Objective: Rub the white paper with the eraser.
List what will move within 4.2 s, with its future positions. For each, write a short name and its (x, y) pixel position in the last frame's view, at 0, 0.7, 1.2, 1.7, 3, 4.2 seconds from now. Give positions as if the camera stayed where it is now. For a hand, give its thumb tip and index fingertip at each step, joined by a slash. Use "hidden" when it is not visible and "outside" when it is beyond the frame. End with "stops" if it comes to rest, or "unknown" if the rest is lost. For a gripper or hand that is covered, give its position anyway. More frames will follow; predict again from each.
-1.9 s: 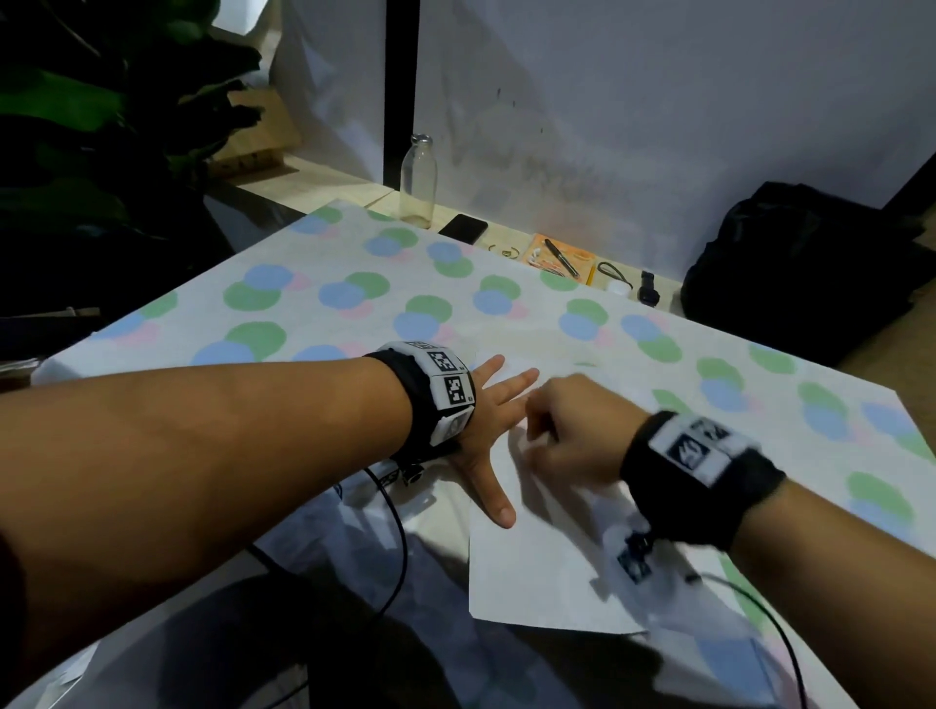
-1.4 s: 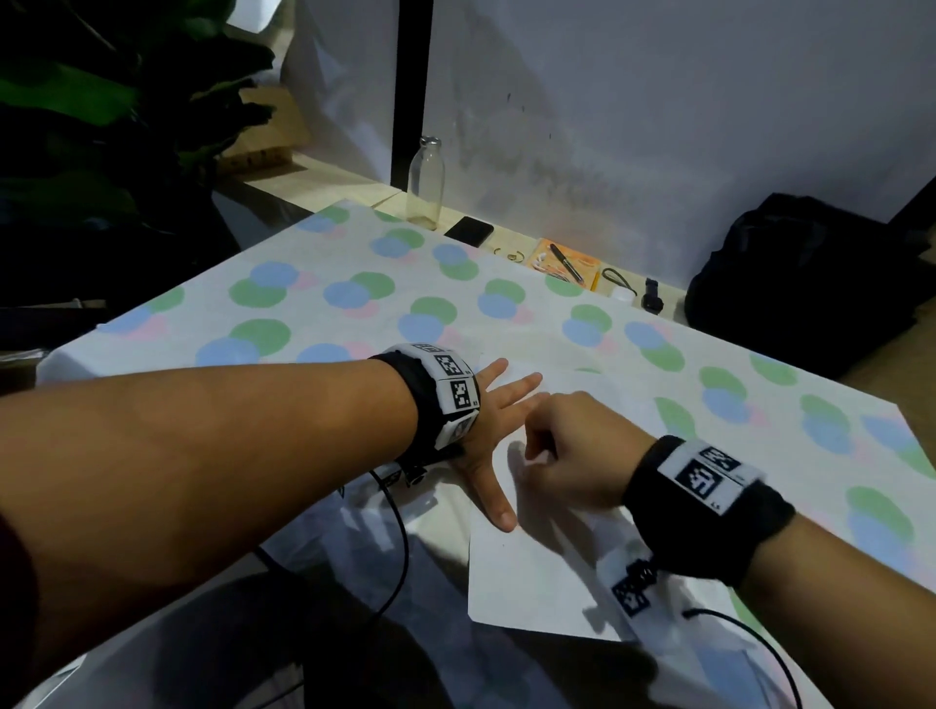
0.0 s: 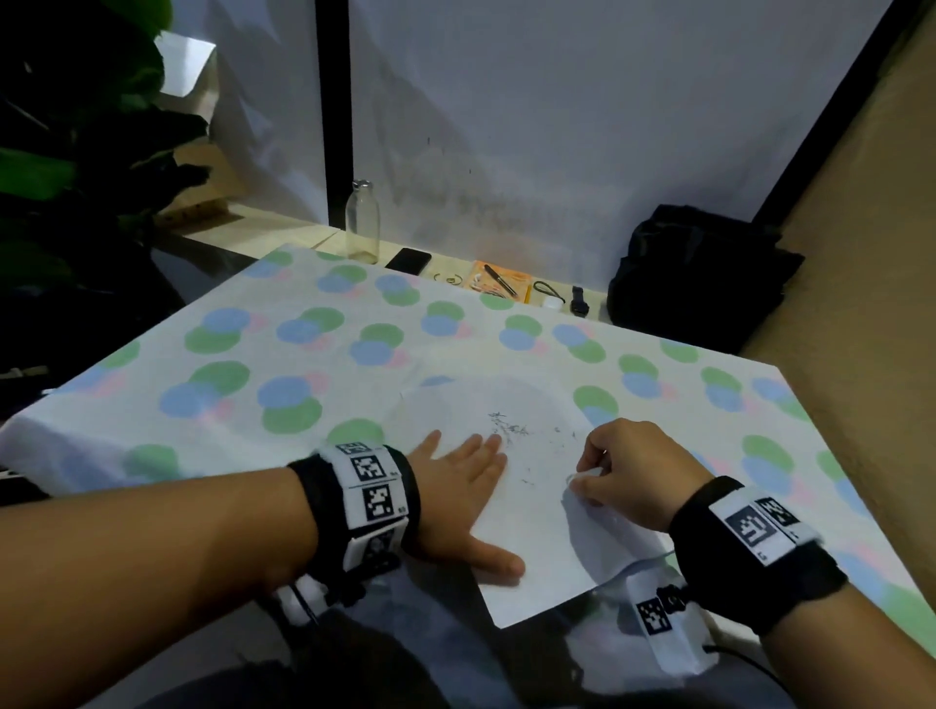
small white eraser: (572, 478) (571, 494) (561, 496) (569, 493) (457, 427) (422, 442)
left hand: (517, 567)/(499, 451) (532, 491)/(512, 404) (545, 496)/(531, 404) (513, 534)/(524, 437) (434, 479)/(470, 408) (440, 497)/(465, 406)
right hand: (576, 478)/(586, 480) (576, 487)/(586, 490) (567, 487)/(586, 485) (571, 490)/(585, 493) (452, 438)/(448, 428) (447, 443)/(424, 449)

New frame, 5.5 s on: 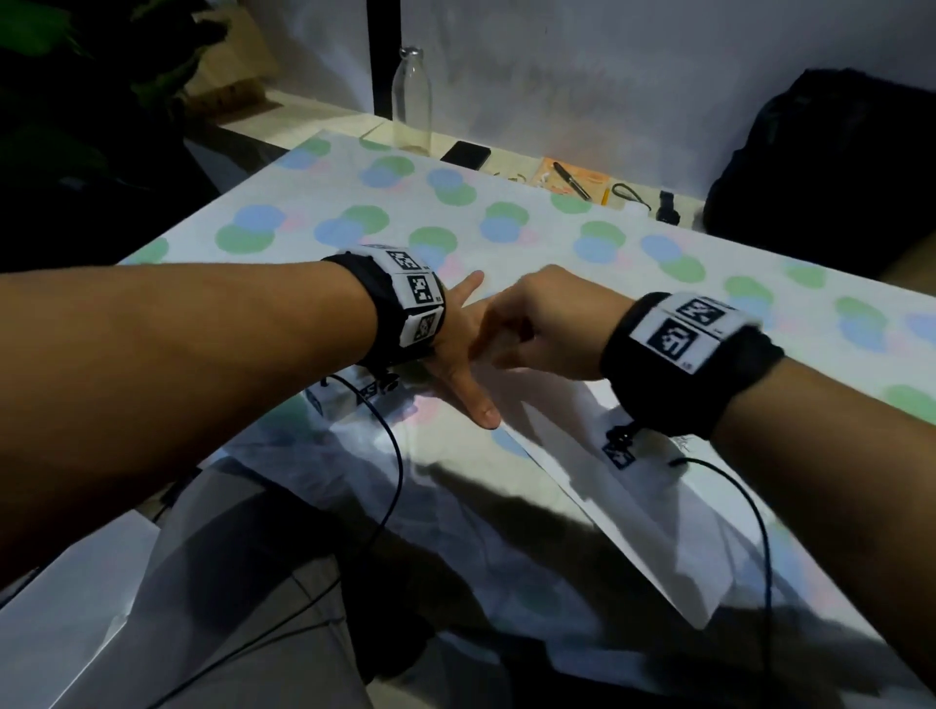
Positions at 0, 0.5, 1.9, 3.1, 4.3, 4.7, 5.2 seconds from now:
white paper sheet: (614, 417) (614, 417) (572, 379) (542, 369) stops
small white eraser: hidden (602, 387) (508, 364) (443, 387) (494, 388) (478, 395) hidden
left hand: (496, 428)/(518, 332) (499, 432)/(544, 323) (458, 418)/(499, 340) (445, 431)/(485, 322) (448, 429)/(488, 309) (472, 431)/(519, 333) (469, 434)/(514, 330)
right hand: (499, 359)/(477, 356) (596, 397)/(581, 391) (517, 362)/(521, 366) (452, 389)/(456, 387) (484, 394)/(492, 382) (485, 406)/(489, 395) (501, 354)/(516, 356)

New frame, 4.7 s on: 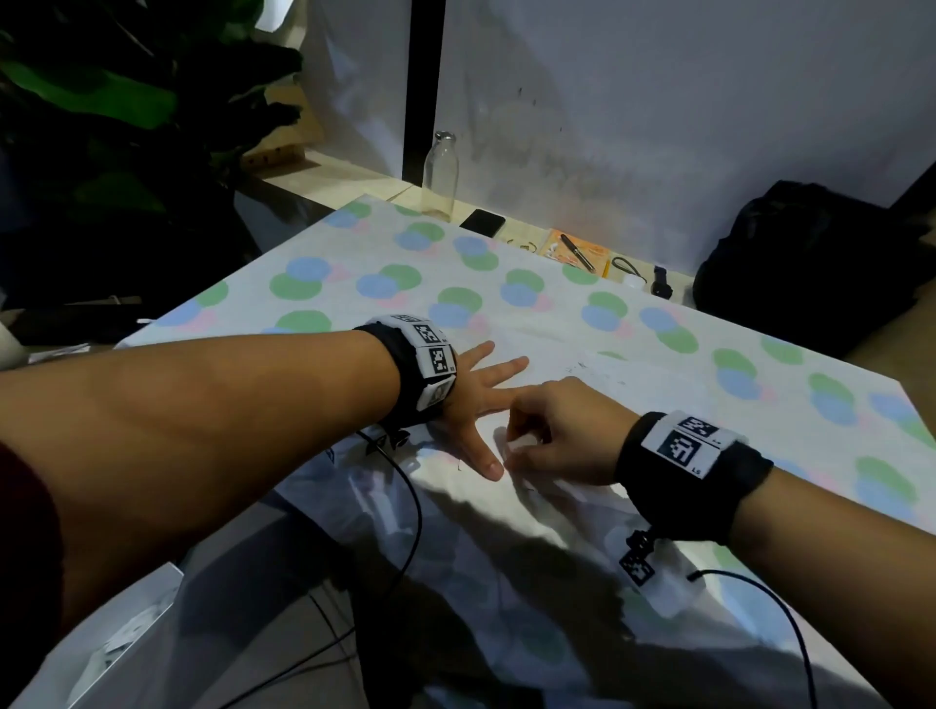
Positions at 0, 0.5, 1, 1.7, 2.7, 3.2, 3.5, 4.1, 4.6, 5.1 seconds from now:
small white eraser: (506, 443) hidden hidden hidden (530, 441) (589, 425) (544, 406) hidden hidden hidden
left hand: (497, 476)/(538, 389) (493, 479)/(533, 386) (495, 478)/(532, 384) (491, 484)/(532, 377) (498, 482)/(533, 373) (501, 483)/(534, 375) (467, 477)/(529, 372) (453, 472)/(520, 368) stops
right hand: (511, 453)/(516, 444) (524, 407)/(538, 411) (516, 405)/(532, 409) (505, 455)/(531, 458) (532, 456)/(550, 457) (591, 414)/(604, 432) (550, 400)/(549, 424) (552, 373)/(547, 374) (510, 383)/(505, 384) (525, 390)/(519, 390)

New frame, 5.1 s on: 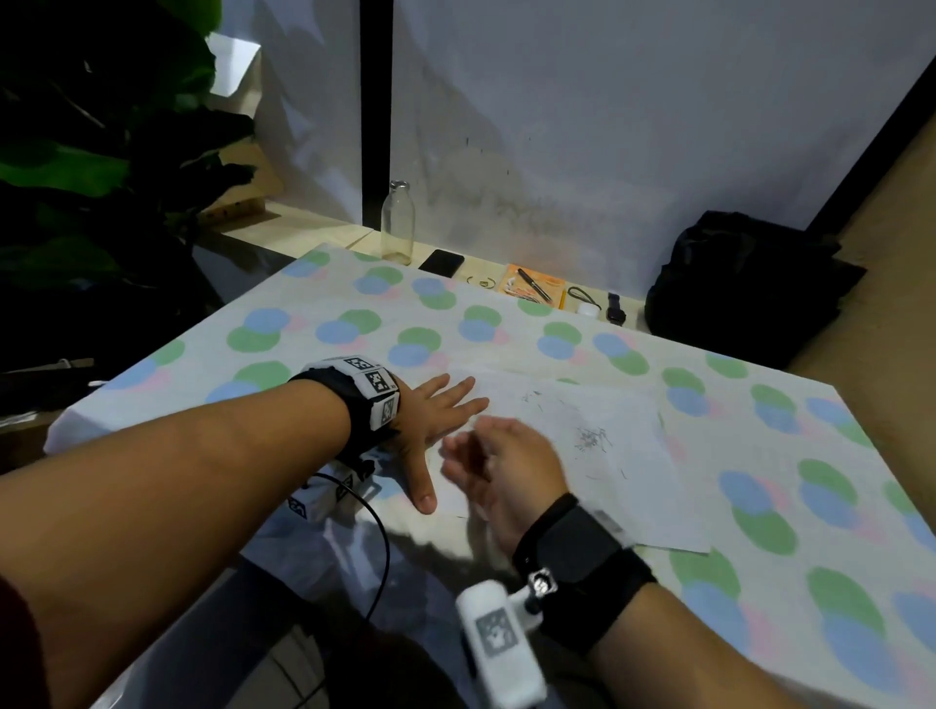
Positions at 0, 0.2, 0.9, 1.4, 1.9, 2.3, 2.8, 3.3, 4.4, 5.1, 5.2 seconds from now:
small white eraser: hidden hidden (466, 484) (454, 488) (442, 492) hidden hidden hidden hidden hidden hidden
left hand: (419, 509)/(481, 399) (415, 498)/(479, 398) (429, 502)/(494, 413) (423, 502)/(494, 413) (421, 506)/(492, 414) (423, 503)/(494, 413) (422, 505)/(494, 414) (422, 502)/(492, 415) (421, 509)/(485, 404) (559, 555)/(557, 450) (597, 556)/(595, 453)
right hand: (482, 425)/(475, 426) (517, 405)/(512, 403) (471, 473)/(464, 462) (451, 492)/(449, 494) (447, 492)/(457, 496) (444, 492)/(446, 494) (440, 479)/(437, 474) (455, 461)/(453, 460) (562, 404)/(565, 397) (651, 458)/(654, 455) (654, 458)/(658, 457)

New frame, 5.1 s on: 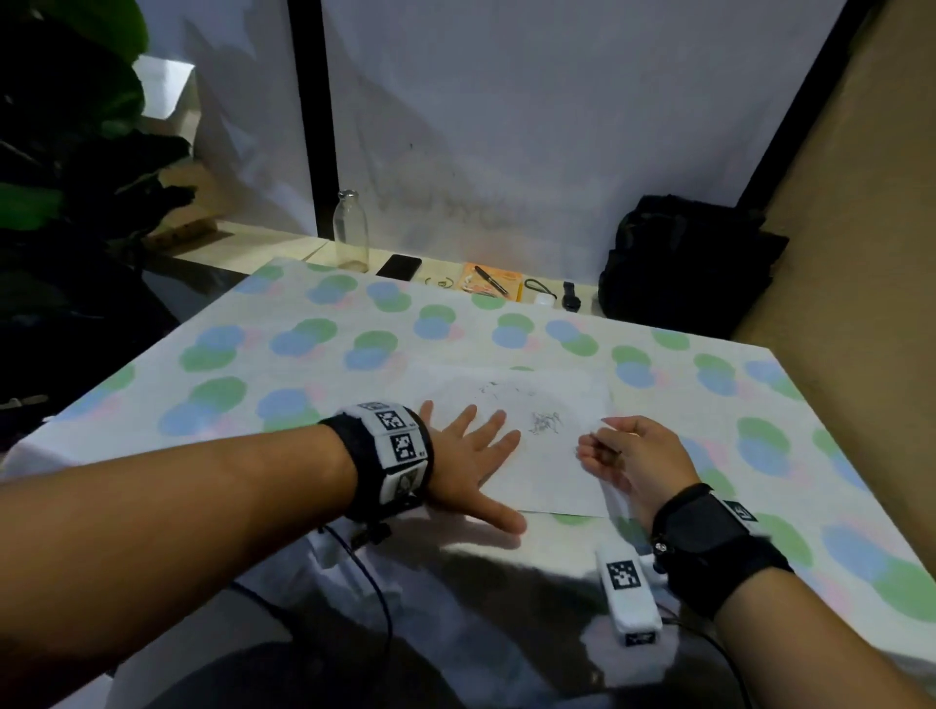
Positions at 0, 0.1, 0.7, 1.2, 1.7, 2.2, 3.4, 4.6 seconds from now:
white paper sheet: (515, 443) (515, 443) (515, 443) (515, 443) (515, 443) (515, 443) (483, 468) (491, 448)
small white eraser: hidden hidden (596, 429) (596, 430) (595, 430) (594, 433) (480, 448) hidden
left hand: (515, 530)/(512, 434) (549, 526)/(546, 432) (543, 442)/(512, 370) (553, 460)/(531, 384) (564, 507)/(553, 414) (398, 407)/(442, 394) (373, 466)/(403, 432) (402, 473)/(425, 401)
right hand: (598, 431)/(600, 427) (601, 431)/(604, 430) (597, 433)/(600, 429) (597, 437)/(603, 428) (599, 435)/(601, 431) (599, 440)/(605, 426) (479, 454)/(480, 441) (488, 379)/(493, 374)

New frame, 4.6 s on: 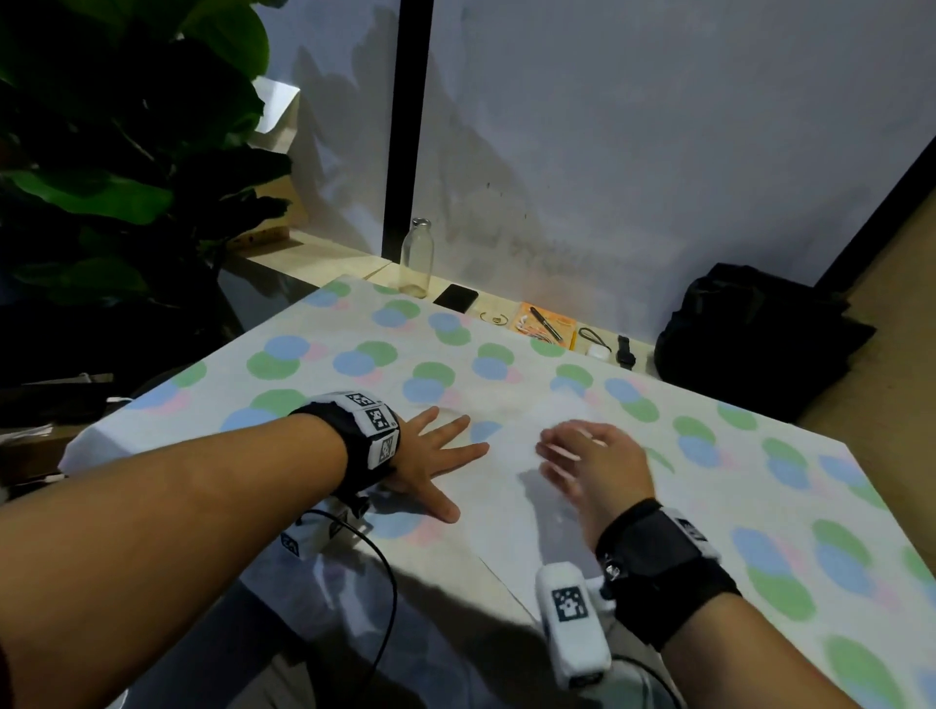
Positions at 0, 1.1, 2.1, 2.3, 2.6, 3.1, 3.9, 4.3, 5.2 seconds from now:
left hand: (452, 519)/(480, 445) (441, 509)/(483, 451) (446, 520)/(485, 450) (446, 520)/(485, 449) (448, 519)/(483, 447) (445, 521)/(485, 448) (444, 522)/(483, 448) (443, 523)/(483, 447) (518, 532)/(533, 428)
right hand: (556, 435)/(559, 431) (471, 477)/(488, 473) (478, 479)/(494, 485) (522, 451)/(531, 454) (477, 482)/(493, 481) (469, 480)/(490, 474) (547, 465)/(562, 473) (536, 465)/(550, 472) (539, 471)/(536, 464)

